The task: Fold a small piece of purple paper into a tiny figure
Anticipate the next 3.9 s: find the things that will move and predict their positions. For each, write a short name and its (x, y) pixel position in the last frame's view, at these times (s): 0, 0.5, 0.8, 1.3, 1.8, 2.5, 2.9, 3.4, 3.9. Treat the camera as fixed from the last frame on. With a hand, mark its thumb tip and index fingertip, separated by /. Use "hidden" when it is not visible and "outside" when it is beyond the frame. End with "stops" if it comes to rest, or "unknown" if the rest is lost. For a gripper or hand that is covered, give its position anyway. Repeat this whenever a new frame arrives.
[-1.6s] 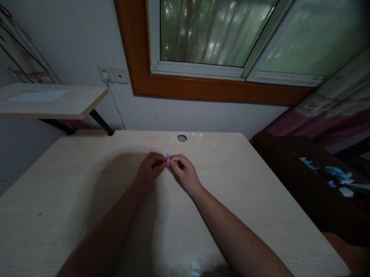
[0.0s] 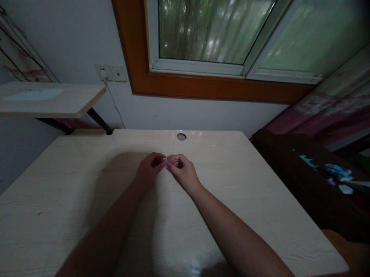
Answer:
right hand: (168, 164)/(170, 162) (167, 164)/(168, 161) (167, 165)/(169, 162) (170, 163)/(173, 158) (169, 162)/(174, 155) (171, 161)/(177, 154) (169, 162)/(175, 155) (169, 162)/(174, 157) (168, 163)/(175, 161)

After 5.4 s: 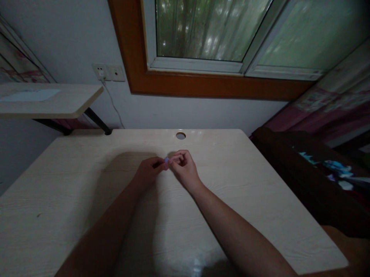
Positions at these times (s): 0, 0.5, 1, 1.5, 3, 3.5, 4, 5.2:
right hand: (170, 161)/(175, 155) (169, 161)/(174, 155) (168, 163)/(170, 156) (168, 163)/(176, 159) (169, 163)/(169, 165) (169, 162)/(168, 164) (170, 160)/(169, 162) (171, 158)/(170, 159)

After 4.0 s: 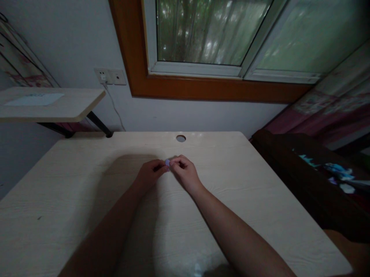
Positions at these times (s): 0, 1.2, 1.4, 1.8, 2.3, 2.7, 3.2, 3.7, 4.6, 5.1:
left hand: (168, 168)/(167, 169) (168, 169)/(167, 170) (168, 169)/(166, 170) (167, 169)/(167, 170) (168, 169)/(167, 172) (166, 167)/(167, 164) (167, 167)/(169, 165) (167, 167)/(168, 167) (165, 165)/(163, 166) (165, 165)/(163, 162)
right hand: (171, 163)/(170, 165) (172, 161)/(170, 162) (172, 160)/(170, 160) (171, 162)/(171, 156) (173, 160)/(174, 158) (172, 161)/(172, 161) (171, 161)/(172, 161) (170, 161)/(171, 163) (168, 164)/(169, 164) (167, 166)/(168, 166)

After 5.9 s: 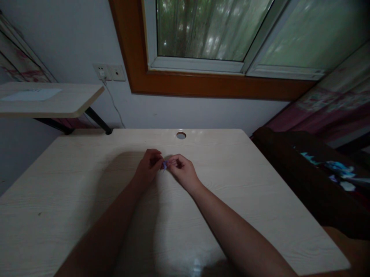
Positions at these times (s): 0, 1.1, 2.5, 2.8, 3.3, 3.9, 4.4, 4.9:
small folded purple paper: (164, 165) (169, 162) (167, 160) (166, 162) (167, 162) (167, 160) stops
left hand: (163, 161)/(160, 155) (165, 161)/(166, 161) stops
right hand: (167, 164)/(168, 163) (171, 162)/(171, 158) (168, 161)/(167, 162) (168, 164)/(166, 162) (169, 164)/(167, 162) (172, 162)/(168, 161) (173, 160)/(170, 161) (174, 159)/(173, 160)

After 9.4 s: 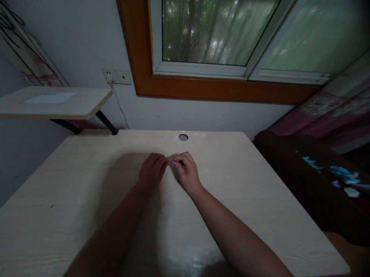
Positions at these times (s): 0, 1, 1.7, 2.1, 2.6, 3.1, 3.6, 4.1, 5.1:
small folded purple paper: (172, 161) (172, 161) (179, 156) (175, 161) (174, 165) (169, 161) stops
right hand: (174, 162)/(173, 163) (174, 162)/(172, 162) (181, 156)/(181, 158) (177, 159)/(177, 162) (173, 162)/(175, 167) (172, 162)/(170, 161) (172, 163)/(171, 166) (172, 163)/(171, 165) (170, 165)/(171, 167)

